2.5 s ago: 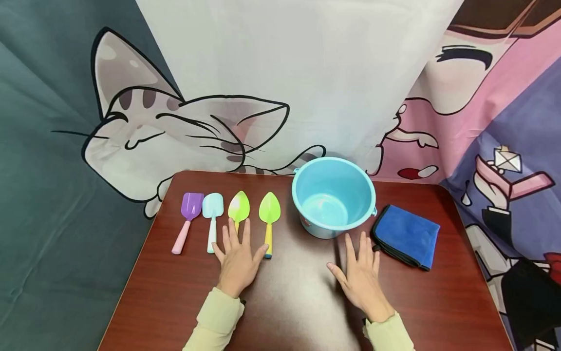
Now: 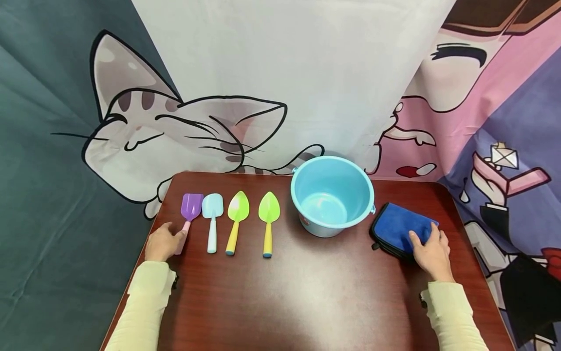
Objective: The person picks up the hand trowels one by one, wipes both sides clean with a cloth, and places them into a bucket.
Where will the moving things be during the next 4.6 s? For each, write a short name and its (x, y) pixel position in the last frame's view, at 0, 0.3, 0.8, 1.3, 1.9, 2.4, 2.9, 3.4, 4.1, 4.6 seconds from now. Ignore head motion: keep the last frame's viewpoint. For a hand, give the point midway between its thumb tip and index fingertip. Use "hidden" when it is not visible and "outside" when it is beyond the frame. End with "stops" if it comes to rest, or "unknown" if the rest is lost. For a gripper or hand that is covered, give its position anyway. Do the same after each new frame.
purple trowel with pink handle: (188, 218) (188, 218) (188, 218) (189, 219) (189, 219) (188, 220) (184, 220) (183, 217) (196, 217) (213, 222)
folded blue cloth: (403, 231) (403, 232) (404, 233) (404, 233) (404, 235) (405, 235) (406, 234) (412, 229) (414, 238) (410, 242)
left hand: (173, 229) (176, 229) (177, 233) (178, 237) (179, 237) (180, 234) (175, 234) (178, 231) (188, 233) (202, 241)
right hand: (425, 228) (426, 228) (433, 231) (434, 231) (431, 235) (427, 236) (429, 234) (433, 230) (434, 237) (431, 243)

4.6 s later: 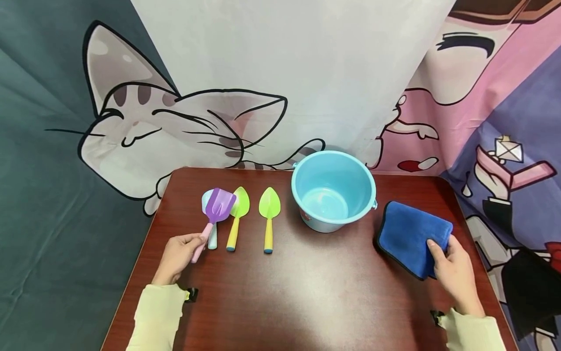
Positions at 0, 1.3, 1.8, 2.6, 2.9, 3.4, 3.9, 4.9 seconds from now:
purple trowel with pink handle: (213, 219) (267, 249) (279, 260) (289, 266) (283, 270) (279, 273) (275, 276) (288, 271)
folded blue cloth: (413, 238) (360, 259) (341, 252) (311, 256) (308, 260) (310, 263) (309, 267) (319, 266)
left hand: (202, 238) (248, 264) (258, 274) (270, 276) (274, 276) (280, 277) (280, 282) (277, 280)
right hand: (434, 239) (374, 258) (357, 257) (326, 260) (313, 269) (298, 278) (293, 285) (315, 275)

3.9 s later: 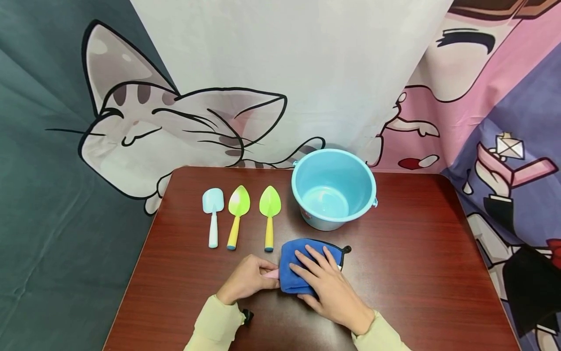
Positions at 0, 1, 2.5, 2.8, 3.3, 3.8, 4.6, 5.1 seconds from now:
purple trowel with pink handle: (275, 274) (289, 270) (281, 266) (278, 268) (281, 269) (291, 265) (291, 261) (288, 256)
folded blue cloth: (309, 265) (319, 264) (310, 260) (308, 263) (312, 264) (325, 257) (348, 250) (350, 250)
left hand: (281, 280) (277, 279) (277, 273) (279, 273) (279, 275) (277, 276) (271, 277) (271, 271)
right hand: (293, 283) (315, 273) (307, 269) (300, 277) (301, 280) (319, 272) (353, 259) (356, 258)

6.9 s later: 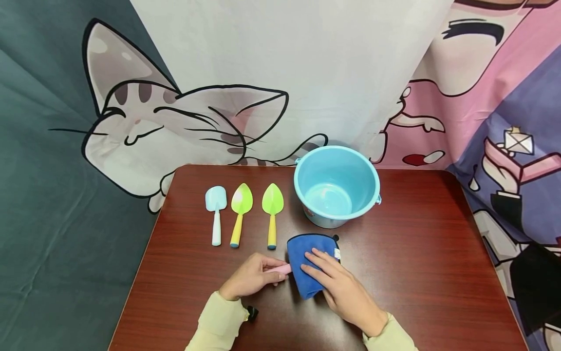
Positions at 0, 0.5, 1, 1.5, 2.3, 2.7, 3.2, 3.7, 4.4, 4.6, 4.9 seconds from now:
purple trowel with pink handle: (286, 268) (287, 266) (297, 262) (295, 260) (293, 262) (288, 264) (286, 265) (295, 262) (295, 262) (295, 260) (291, 257)
folded blue cloth: (312, 262) (314, 258) (326, 253) (336, 250) (318, 253) (313, 259) (313, 258) (321, 254) (328, 250) (337, 251) (345, 250)
left hand: (287, 273) (284, 272) (282, 273) (276, 271) (283, 269) (284, 270) (285, 269) (284, 271) (279, 271) (275, 271) (270, 266)
right hand: (310, 275) (313, 274) (329, 267) (348, 255) (330, 264) (313, 272) (312, 274) (323, 268) (338, 261) (348, 258) (357, 256)

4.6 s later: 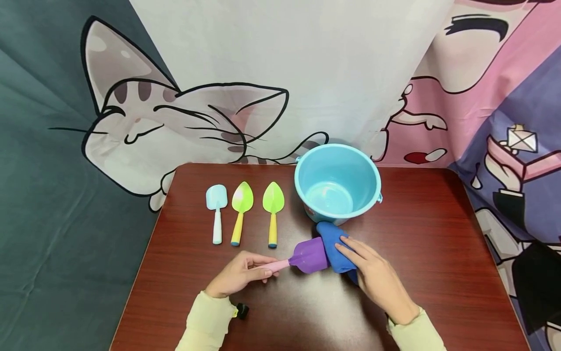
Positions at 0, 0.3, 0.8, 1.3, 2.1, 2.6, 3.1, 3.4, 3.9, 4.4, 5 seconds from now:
purple trowel with pink handle: (295, 259) (292, 256) (275, 250) (275, 217) (313, 182) (323, 191) (324, 199) (324, 198) (318, 195) stops
folded blue cloth: (337, 250) (345, 249) (350, 249) (351, 249) (348, 250) (345, 250) (345, 250) (345, 250) (345, 250) (343, 249) (348, 248)
left hand: (276, 269) (270, 265) (252, 259) (251, 226) (306, 187) (315, 189) (319, 193) (317, 192) (310, 179) (238, 187) (207, 215)
right hand: (348, 257) (357, 255) (363, 253) (364, 253) (360, 253) (357, 253) (357, 254) (356, 253) (357, 253) (355, 252) (360, 251)

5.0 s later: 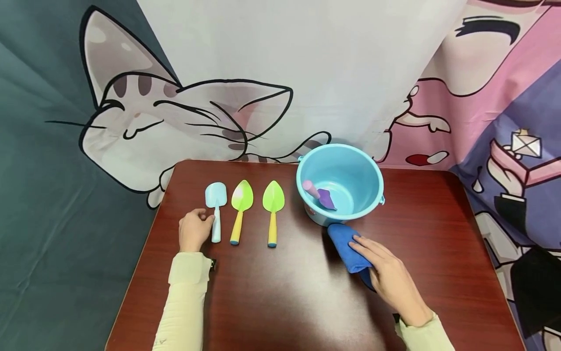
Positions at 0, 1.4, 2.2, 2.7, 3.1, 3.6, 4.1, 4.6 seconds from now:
folded blue cloth: (350, 250) (354, 249) (352, 249) (349, 249) (342, 250) (332, 251) (322, 254) (322, 257)
light blue trowel: (216, 207) (217, 207) (221, 209) (246, 222) (269, 237) (293, 253) (296, 263) (295, 269)
left hand: (207, 213) (216, 221) (217, 225) (236, 239) (253, 256) (274, 270) (286, 272) (292, 274)
right hand: (362, 253) (366, 253) (364, 253) (362, 253) (356, 255) (345, 256) (329, 262) (315, 271)

